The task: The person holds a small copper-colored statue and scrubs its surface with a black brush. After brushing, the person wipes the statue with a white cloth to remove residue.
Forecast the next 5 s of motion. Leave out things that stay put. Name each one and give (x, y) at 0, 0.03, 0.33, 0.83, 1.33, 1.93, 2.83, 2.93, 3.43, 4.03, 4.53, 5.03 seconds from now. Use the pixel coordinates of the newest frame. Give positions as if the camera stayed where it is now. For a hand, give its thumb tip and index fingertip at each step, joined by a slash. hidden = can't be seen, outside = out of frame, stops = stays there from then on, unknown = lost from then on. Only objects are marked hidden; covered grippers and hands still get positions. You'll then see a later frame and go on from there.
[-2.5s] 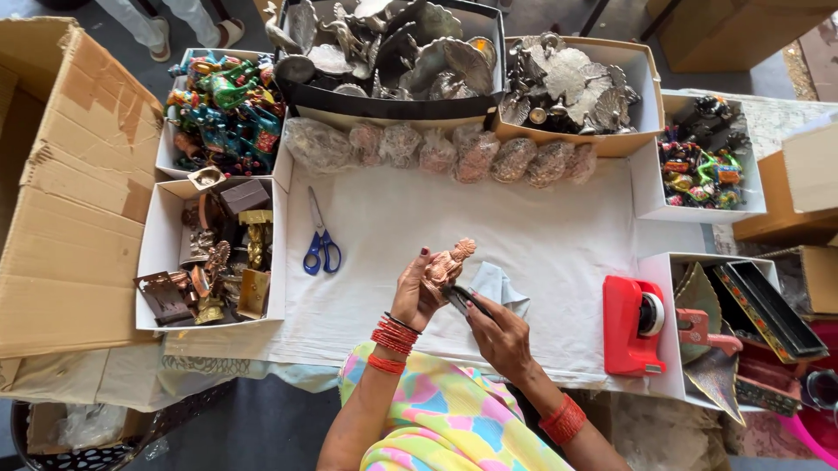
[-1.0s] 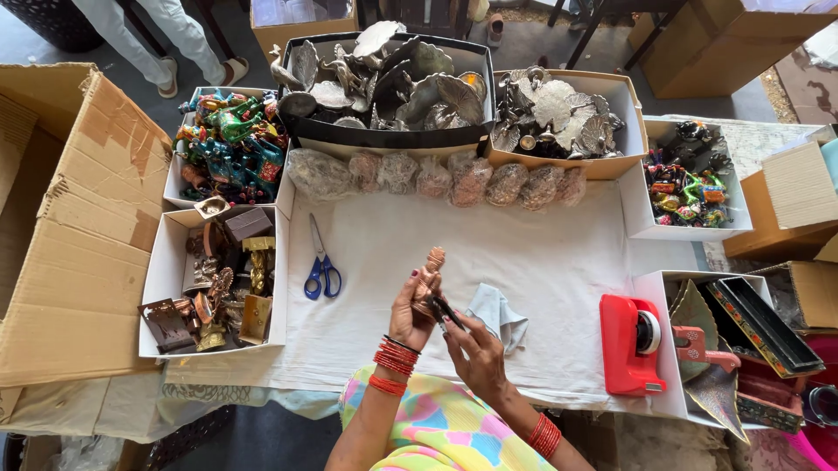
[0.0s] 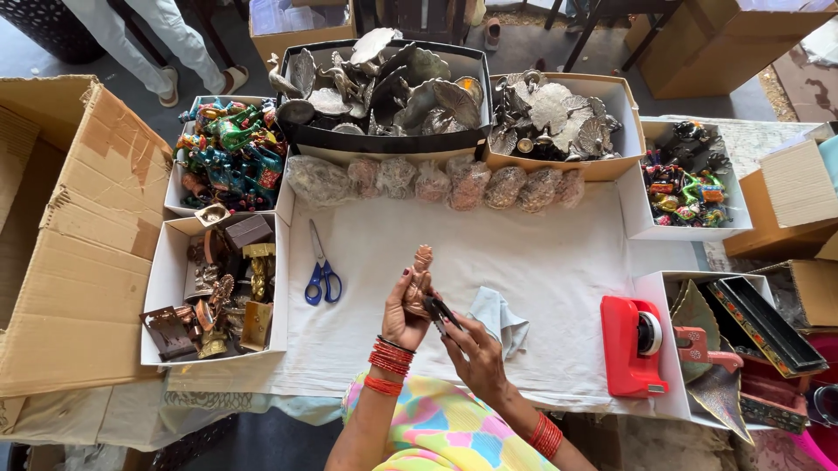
small copper-colored statue: (418, 279) (417, 279) (444, 273) (442, 270) (429, 273) (433, 276) (451, 274) (440, 274) stops
black brush: (440, 311) (440, 311) (437, 289) (441, 293) (438, 298) (440, 301) (441, 288) (438, 298) (439, 291) (442, 300) (447, 290) (444, 292)
left hand: (408, 274)/(416, 271) (406, 274)/(416, 270) (425, 282)/(442, 269) (423, 279)/(438, 266) (413, 277)/(430, 274) (416, 281)/(435, 278) (431, 287)/(450, 279) (422, 283)/(440, 277) (425, 287)/(443, 279) (421, 282)/(436, 275) (423, 282)/(438, 278) (424, 283)/(447, 277)
right hand: (445, 336)/(446, 320) (445, 339)/(447, 323) (445, 312)/(446, 293) (445, 316)/(449, 297) (444, 320)/(447, 304) (442, 324)/(441, 308) (447, 314)/(448, 295) (446, 322)/(447, 304) (445, 316)/(446, 296) (448, 324)/(450, 306) (451, 317)/(456, 298) (452, 314)/(452, 298)

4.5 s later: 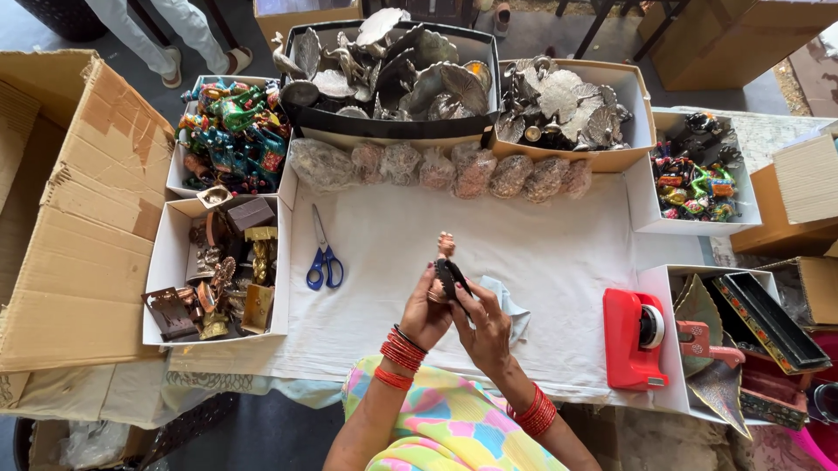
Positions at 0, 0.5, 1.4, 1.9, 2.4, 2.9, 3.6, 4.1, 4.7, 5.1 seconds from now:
small copper-colored statue: (441, 263) (446, 259) (436, 262) (424, 270) (420, 269) (427, 268) (427, 267) (437, 265) (431, 271) (440, 270)
black brush: (450, 279) (448, 281) (449, 278) (456, 286) (455, 283) (460, 284) (462, 274) (462, 265) (457, 279) (463, 274)
left hand: (427, 269)/(441, 266) (428, 271)/(450, 265) (426, 267)/(454, 266) (403, 272)/(432, 258) (427, 281)/(422, 254) (402, 276)/(431, 254) (416, 275)/(429, 264) (435, 279)/(437, 262) (430, 277)/(426, 259) (438, 281)/(433, 259)
right hand: (454, 306)/(460, 287) (455, 303)/(456, 287) (453, 298)/(456, 280) (454, 302)/(462, 286) (455, 300)/(462, 285) (457, 301)/(468, 289) (457, 292)/(470, 275) (461, 282)/(469, 260) (454, 297)/(460, 275) (459, 284)/(465, 265)

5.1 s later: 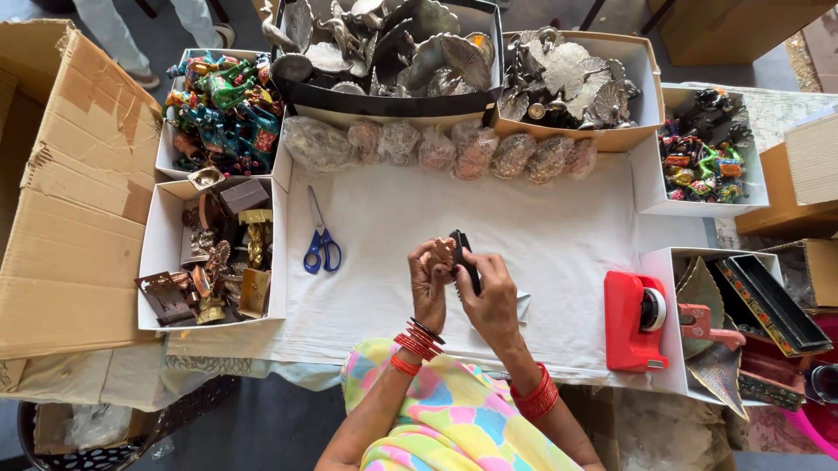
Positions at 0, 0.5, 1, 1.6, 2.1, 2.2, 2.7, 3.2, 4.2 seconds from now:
small copper-colored statue: (441, 254) (435, 252) (427, 247) (434, 242) (421, 245) (411, 250) (409, 252) (414, 254) (420, 254)
black brush: (465, 258) (463, 254) (450, 259) (439, 266) (439, 274) (435, 293) (449, 283) (452, 286) (462, 269)
left hand: (439, 265)/(433, 243) (417, 260)/(426, 236) (411, 249)/(441, 255) (395, 247)/(442, 242) (387, 252)/(431, 245) (382, 250)/(426, 240) (409, 255)/(421, 240) (416, 256)/(428, 243) (421, 259)/(430, 237)
right hand: (460, 268)/(466, 249) (468, 266)/(475, 253) (456, 276)/(458, 258) (447, 291)/(446, 271) (442, 297)/(444, 277) (439, 314)/(441, 296) (445, 302)/(453, 283) (449, 305)/(456, 285) (459, 287)/(467, 267)

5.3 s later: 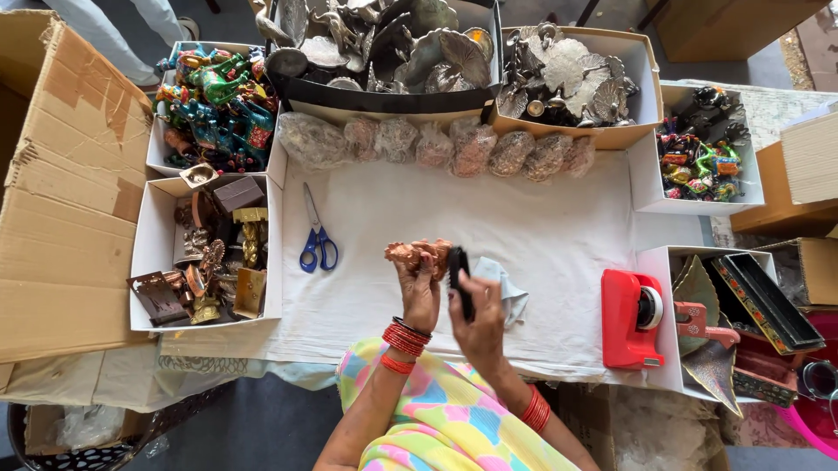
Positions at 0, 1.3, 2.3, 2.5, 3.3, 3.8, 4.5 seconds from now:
small copper-colored statue: (419, 255) (436, 268) (405, 263) (410, 273) (418, 277) (427, 283) (441, 288)
black brush: (460, 275) (461, 267) (432, 303) (446, 288) (452, 275) (458, 266) (452, 267)
left hand: (426, 257)/(416, 243) (429, 267)/(433, 260) (400, 262)/(402, 251) (404, 268)/(411, 261) (417, 274)/(420, 264) (420, 277)/(428, 270) (420, 257)/(454, 258)
right hand: (453, 293)/(462, 275) (466, 283)/(468, 262) (437, 318)/(438, 301) (449, 303)/(452, 283) (459, 286)/(461, 273) (468, 271)/(465, 257) (461, 287)/(460, 266)

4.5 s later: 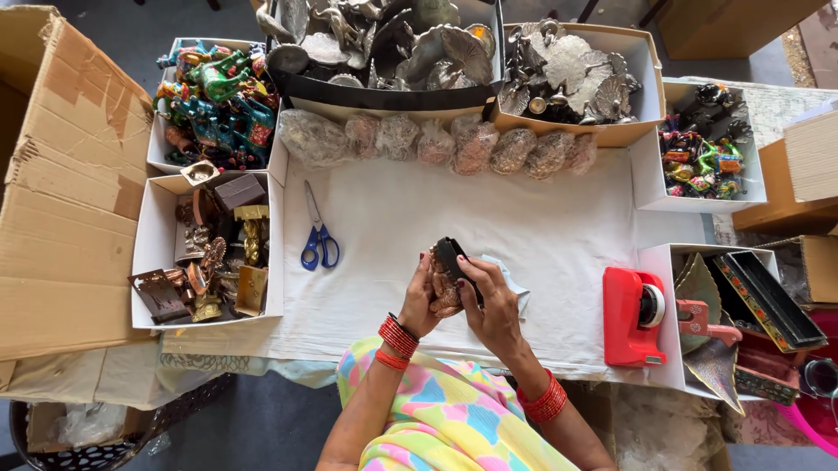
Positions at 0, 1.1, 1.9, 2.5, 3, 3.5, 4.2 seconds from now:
small copper-colored statue: (443, 283) (448, 276) (441, 270) (449, 262) (445, 253) (451, 245) (443, 267)
black brush: (453, 262) (473, 271) (470, 274) (471, 241) (465, 248) (453, 262) (467, 240)
left hand: (421, 252)/(455, 253) (454, 293)/(454, 287) (444, 279)/(445, 273) (441, 262)/(452, 248) (426, 251)/(443, 242) (426, 257)/(436, 253) (444, 267)/(444, 260)
right hand: (463, 282)/(462, 260) (482, 292)/(477, 276) (474, 295)/(472, 274) (466, 259)/(474, 237) (459, 265)/(469, 245) (453, 281)/(457, 261) (469, 258)/(470, 236)

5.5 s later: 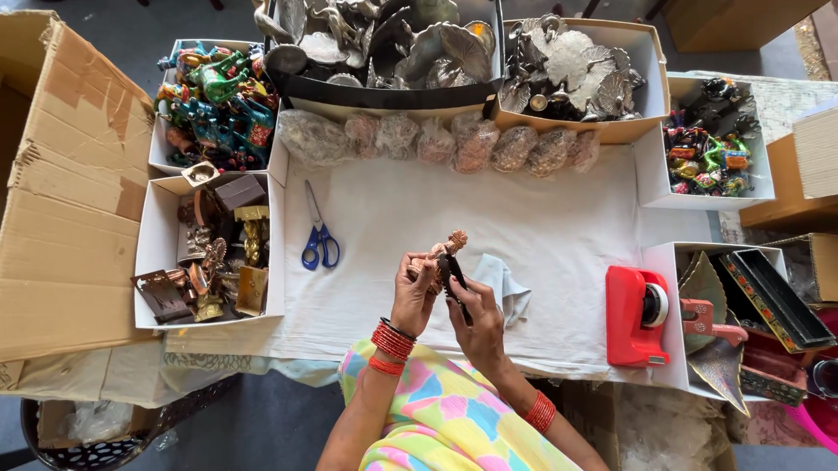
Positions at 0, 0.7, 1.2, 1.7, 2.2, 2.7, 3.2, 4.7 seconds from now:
small copper-colored statue: (439, 255) (439, 266) (436, 254) (437, 257) (435, 264) (442, 275) stops
black brush: (452, 280) (466, 251) (453, 271) (446, 287) (443, 285) (449, 268) (456, 251) (447, 262)
left hand: (426, 262)/(427, 257) (436, 270)/(433, 262) (424, 261)/(426, 244) (419, 262)/(423, 248) (417, 260)/(429, 258) (430, 267)/(446, 265) (430, 259)/(455, 262) (433, 266)/(451, 268)
right hand: (449, 300)/(452, 280) (469, 269)/(472, 250) (453, 292)/(458, 274) (445, 309)/(449, 289) (444, 307)/(448, 287) (453, 293)/(453, 274) (459, 275)/(458, 257) (452, 282)/(446, 264)

